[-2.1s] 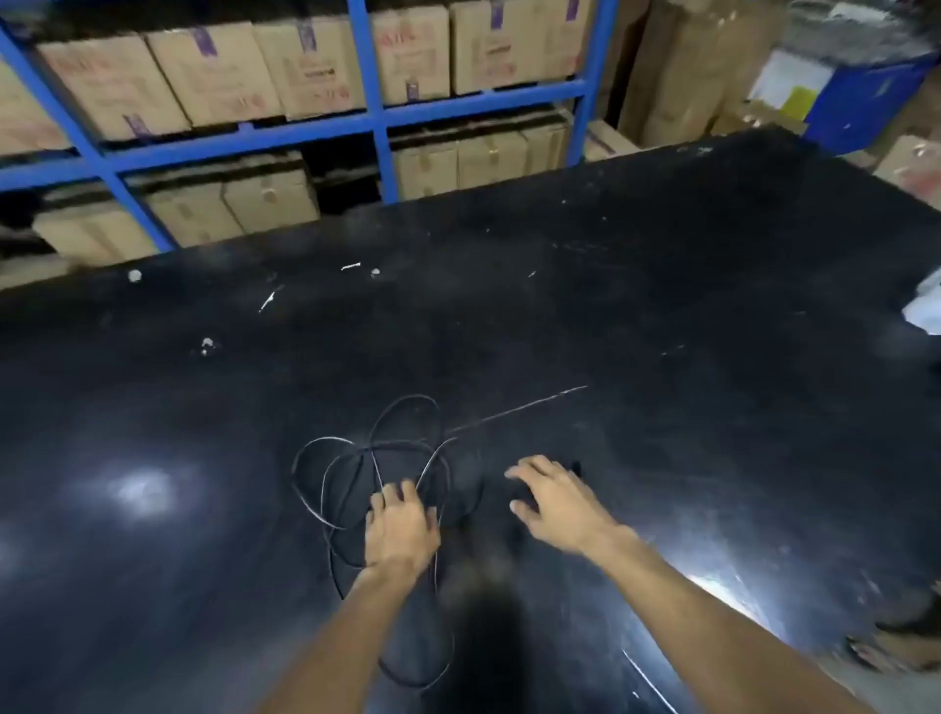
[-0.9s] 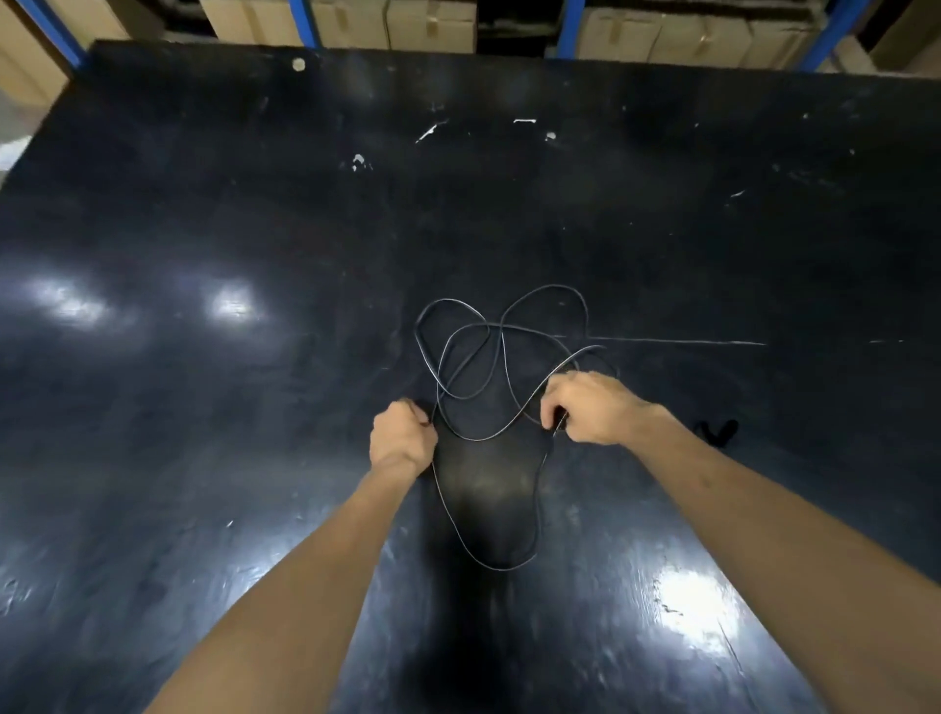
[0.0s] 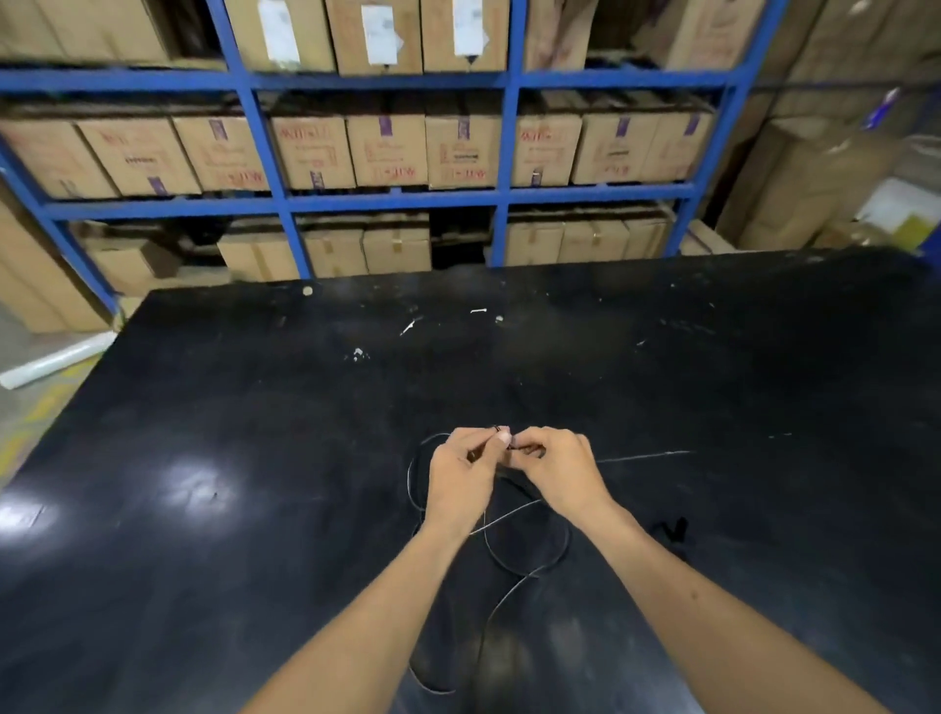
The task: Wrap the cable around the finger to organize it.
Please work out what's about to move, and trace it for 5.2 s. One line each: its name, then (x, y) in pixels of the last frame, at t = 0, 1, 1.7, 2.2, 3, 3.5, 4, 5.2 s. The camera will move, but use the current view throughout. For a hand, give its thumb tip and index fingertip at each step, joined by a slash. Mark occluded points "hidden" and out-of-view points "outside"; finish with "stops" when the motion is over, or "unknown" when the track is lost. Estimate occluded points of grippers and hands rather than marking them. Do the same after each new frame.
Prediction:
thin black cable: (497, 523) (506, 453) (521, 446) (528, 503) (544, 503) (550, 503) (547, 505) (561, 510)
left hand: (502, 435)/(510, 440) (491, 200)/(507, 212) (540, 389)/(542, 414) (470, 311)/(495, 319) (525, 283)/(550, 314) (539, 306)/(559, 363) (471, 215)/(549, 253) (489, 302)/(531, 320)
right hand: (505, 455)/(505, 451) (521, 459)/(514, 511) (569, 330)/(596, 380) (522, 372)/(516, 411) (501, 363)/(512, 394) (607, 307)/(585, 318) (641, 381)/(625, 388) (609, 255)/(591, 287)

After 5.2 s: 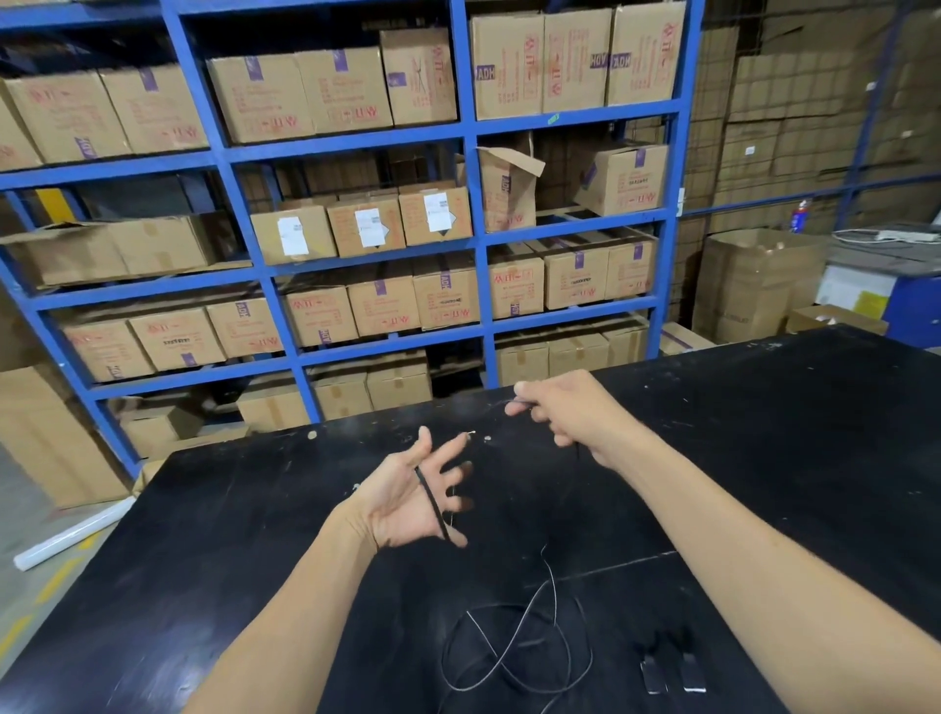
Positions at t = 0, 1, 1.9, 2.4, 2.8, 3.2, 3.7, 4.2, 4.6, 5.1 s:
thin black cable: (515, 611) (505, 607) (484, 496) (431, 443) (430, 395) (470, 517) (419, 411) (451, 441) (434, 465) (406, 372)
left hand: (435, 429)/(477, 438) (454, 430)/(496, 444) (441, 396)/(500, 405) (381, 390)/(417, 391) (377, 344)/(426, 333) (449, 448)/(495, 455) (361, 368)/(401, 362) (406, 378)/(471, 382) (411, 402)/(459, 413) (353, 328)/(408, 321)
right hand: (517, 382)/(509, 407) (492, 383)/(518, 405) (499, 431)/(510, 438) (479, 438)/(490, 472) (480, 474)/(474, 512) (492, 417)/(494, 413) (465, 449)/(445, 441) (474, 436)/(497, 448) (460, 368)/(485, 361) (465, 491)/(447, 494)

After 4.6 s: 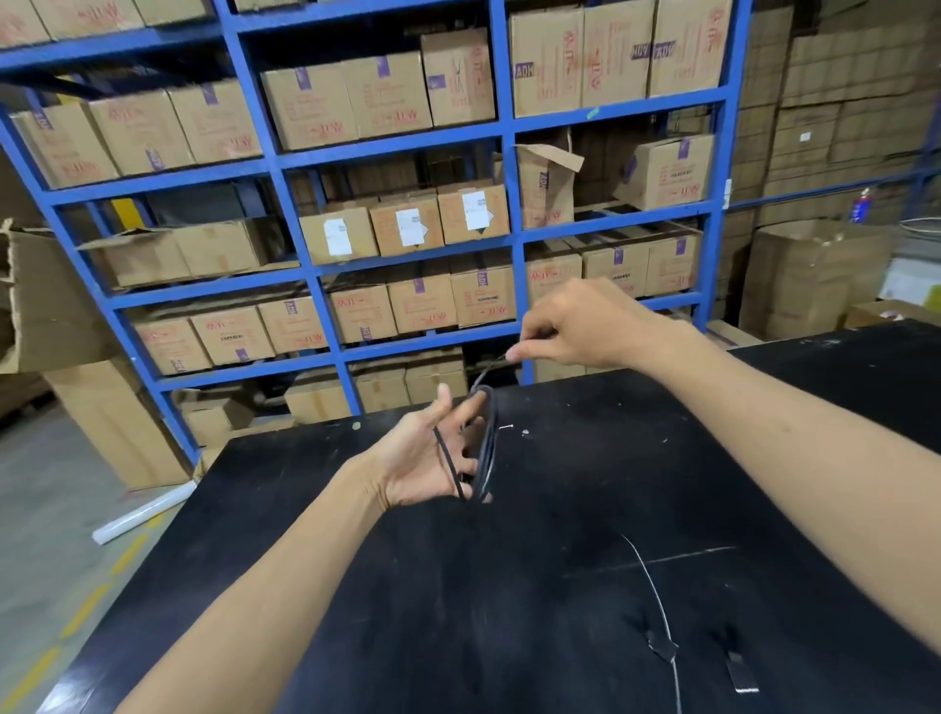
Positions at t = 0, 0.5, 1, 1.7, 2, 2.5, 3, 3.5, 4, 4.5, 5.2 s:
thin black cable: (482, 445) (457, 357) (500, 480) (481, 394) (492, 460) (456, 391) (462, 361) (486, 480) (469, 423) (474, 406) (496, 412)
left hand: (461, 385)/(505, 397) (409, 315)/(458, 309) (487, 416)/(530, 441) (441, 342)/(498, 343) (476, 396)/(527, 419) (419, 348)/(459, 352) (418, 319)/(472, 312) (471, 422)/(511, 437) (431, 382)/(475, 378) (441, 369)/(479, 363) (461, 375)/(498, 399)
right hand: (508, 353)/(531, 347) (511, 471)/(493, 474) (518, 370)/(558, 360) (494, 438)/(495, 447) (514, 398)/(519, 380) (506, 398)/(493, 383) (508, 450)/(503, 472) (504, 372)/(520, 395) (498, 433)/(492, 427) (473, 421)/(500, 442) (513, 413)/(522, 420)

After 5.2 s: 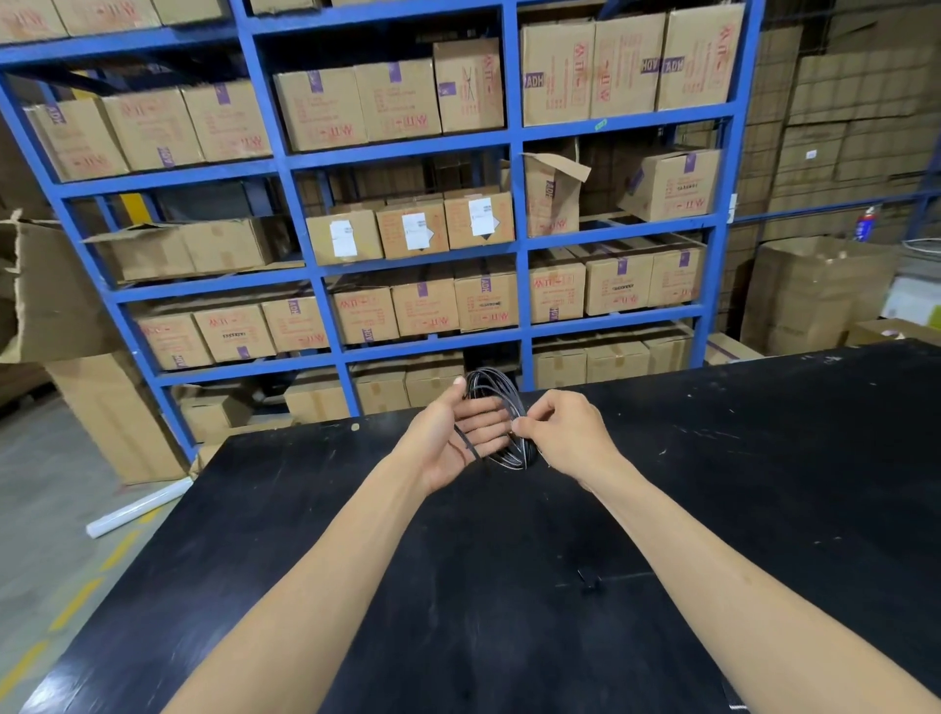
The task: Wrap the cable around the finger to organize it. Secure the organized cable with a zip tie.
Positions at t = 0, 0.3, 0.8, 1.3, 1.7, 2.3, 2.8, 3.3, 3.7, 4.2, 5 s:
thin black cable: (497, 418) (522, 424) (523, 417) (520, 394) (512, 391) (510, 388) (505, 397) (518, 415) (513, 463) (509, 471) (542, 490)
left hand: (464, 380)/(499, 406) (457, 372)/(474, 392) (507, 366)/(487, 336) (504, 463)/(513, 430) (509, 443)/(509, 438) (505, 433)/(504, 417) (495, 423)/(498, 433) (517, 431)/(506, 437) (501, 412)/(498, 433) (507, 422)/(506, 450) (521, 442)/(529, 468)
right hand: (514, 420)/(523, 427) (540, 423)/(554, 426) (522, 424)/(519, 425) (534, 411)/(532, 413) (527, 406)/(524, 408) (527, 404)/(534, 392) (516, 395)/(509, 393) (522, 415)/(519, 411) (518, 431)/(505, 415) (530, 436)/(508, 427) (557, 445)/(536, 435)

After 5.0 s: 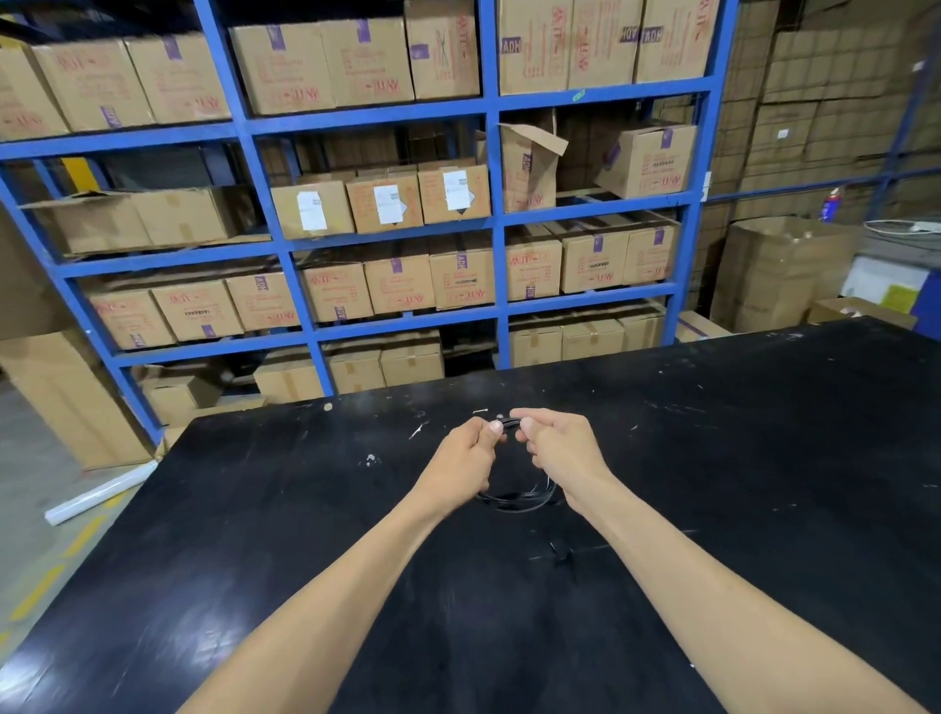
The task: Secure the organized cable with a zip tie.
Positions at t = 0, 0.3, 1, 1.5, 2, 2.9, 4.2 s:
thin black cable: (515, 468) (531, 495) (576, 604) (549, 571) (509, 571) (556, 495) (564, 518)
black zip tie with white tag: (559, 551) (559, 551) (559, 551) (559, 551) (563, 552) (555, 475) (564, 474)
left hand: (494, 421)/(502, 447) (516, 449)/(523, 471) (565, 561)/(567, 587) (526, 538)/(530, 557) (481, 543)/(487, 557) (533, 468)/(538, 491) (551, 474)/(577, 473)
right hand: (530, 423)/(509, 413) (554, 452)/(540, 446) (601, 562)/(583, 557) (583, 533)/(573, 536) (571, 563)/(568, 556) (559, 482)/(554, 485) (579, 489)/(570, 490)

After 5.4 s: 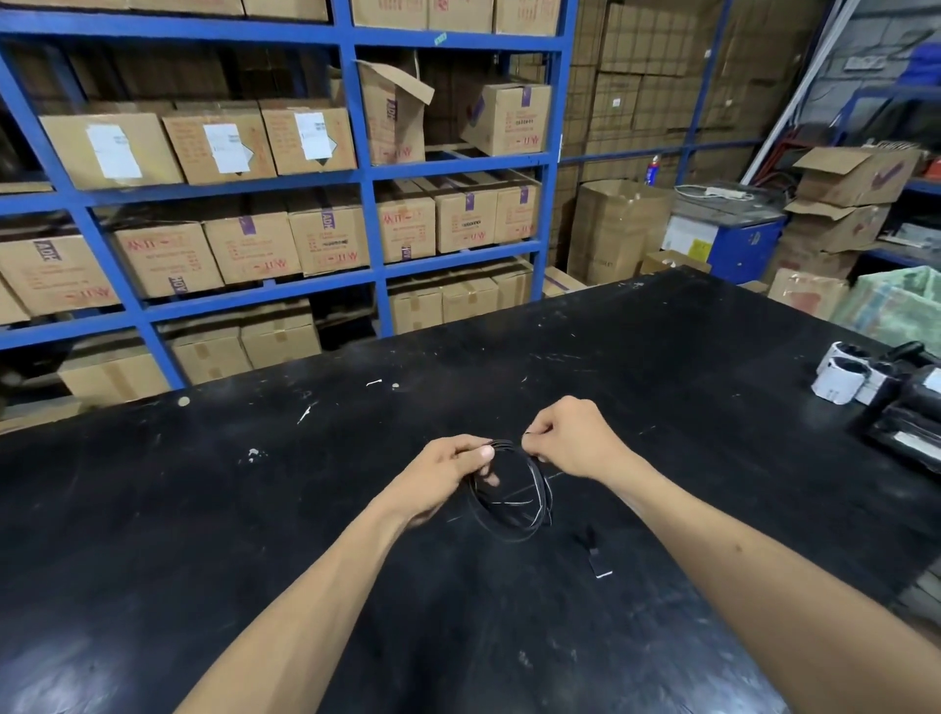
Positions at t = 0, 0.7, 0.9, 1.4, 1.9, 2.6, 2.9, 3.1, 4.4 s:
thin black cable: (510, 490) (488, 481) (515, 479) (509, 486) (500, 502) (495, 520) (481, 532) (468, 541) (498, 494)
black zip tie with white tag: (503, 446) (533, 503) (543, 522) (537, 525) (512, 544) (501, 551) (490, 564) (478, 572) (511, 527)
black zip tie with tag: (597, 555) (597, 555) (597, 555) (597, 555) (597, 555) (597, 555) (598, 558) (576, 572) (498, 450)
left hand: (491, 451)/(497, 463) (475, 451)/(485, 461) (485, 421)/(514, 455) (497, 450)/(510, 472) (486, 446)/(488, 480) (476, 493)/(479, 513) (465, 507)/(469, 526) (458, 510)/(459, 530) (488, 455)/(489, 480)
right hand: (534, 443)/(530, 455) (489, 496)/(515, 495) (509, 427)/(547, 469) (530, 430)/(526, 436) (514, 467)/(527, 480) (615, 518)/(615, 517) (581, 538)/(593, 523) (574, 541)/(569, 544) (515, 463)/(506, 453)

